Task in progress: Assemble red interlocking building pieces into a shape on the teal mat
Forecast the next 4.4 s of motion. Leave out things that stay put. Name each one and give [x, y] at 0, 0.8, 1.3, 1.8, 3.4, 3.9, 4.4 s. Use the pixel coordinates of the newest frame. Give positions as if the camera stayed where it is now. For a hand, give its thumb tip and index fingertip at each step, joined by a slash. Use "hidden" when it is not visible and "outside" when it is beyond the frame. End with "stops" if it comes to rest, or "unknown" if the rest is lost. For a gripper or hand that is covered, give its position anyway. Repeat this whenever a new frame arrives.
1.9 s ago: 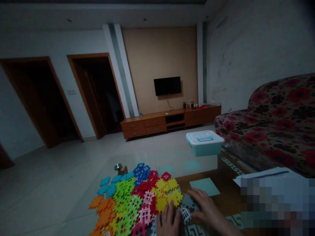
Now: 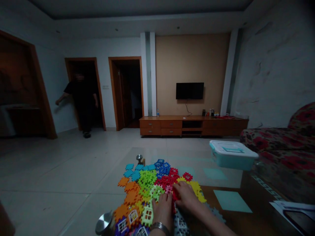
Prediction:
red interlocking piece: hidden hidden [237, 205] [257, 226] [256, 215] [240, 206] [233, 189]
red interlocking piece: hidden [175, 187] [200, 215] outside hidden [218, 178] [220, 181]
left hand: [166, 216]/[173, 194] [173, 193]/[166, 175] unknown

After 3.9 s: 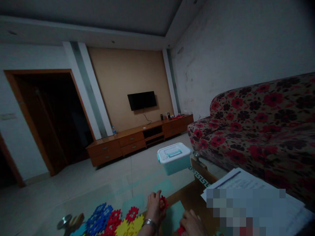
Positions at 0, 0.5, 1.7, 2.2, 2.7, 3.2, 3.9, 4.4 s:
red interlocking piece: [180, 231] [178, 207] [177, 199] stops
red interlocking piece: [132, 214] [132, 214] [132, 221] [137, 215] [183, 222] [193, 227] [178, 196] [175, 200]
red piece with pink window: hidden hidden hidden [113, 224] [161, 231] outside [169, 201] [169, 204]
left hand: [163, 210]/[161, 192] [167, 214]/[166, 196] [108, 233]/[119, 208] [111, 224]/[116, 216] [159, 231]/[156, 223] outside/[187, 235] [166, 207]/[165, 190] [167, 210]/[166, 193]
right hand: [185, 233]/[179, 232] [179, 205]/[173, 205] [135, 219]/[130, 221] [141, 213]/[136, 210] [183, 216]/[177, 217] outside/[188, 221] [184, 205]/[176, 192] [180, 204]/[168, 197]

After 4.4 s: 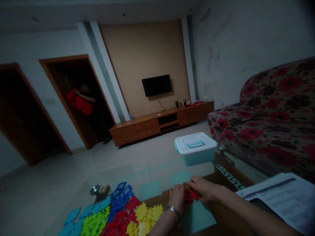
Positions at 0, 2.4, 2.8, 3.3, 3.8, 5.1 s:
red interlocking piece: hidden outside outside outside [197, 192] hidden
right hand: [200, 199]/[187, 188] [197, 232]/[192, 222] outside/[203, 226] outside/[202, 225] [204, 202]/[190, 183] [174, 206]/[166, 201]

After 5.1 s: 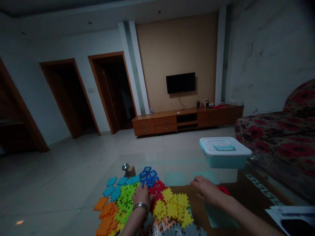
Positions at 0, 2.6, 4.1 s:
left hand: [152, 196]/[149, 189] [144, 212]/[149, 196] [171, 235]/[171, 233]
right hand: [201, 196]/[192, 190] [233, 202]/[218, 186] [168, 193]/[165, 180]

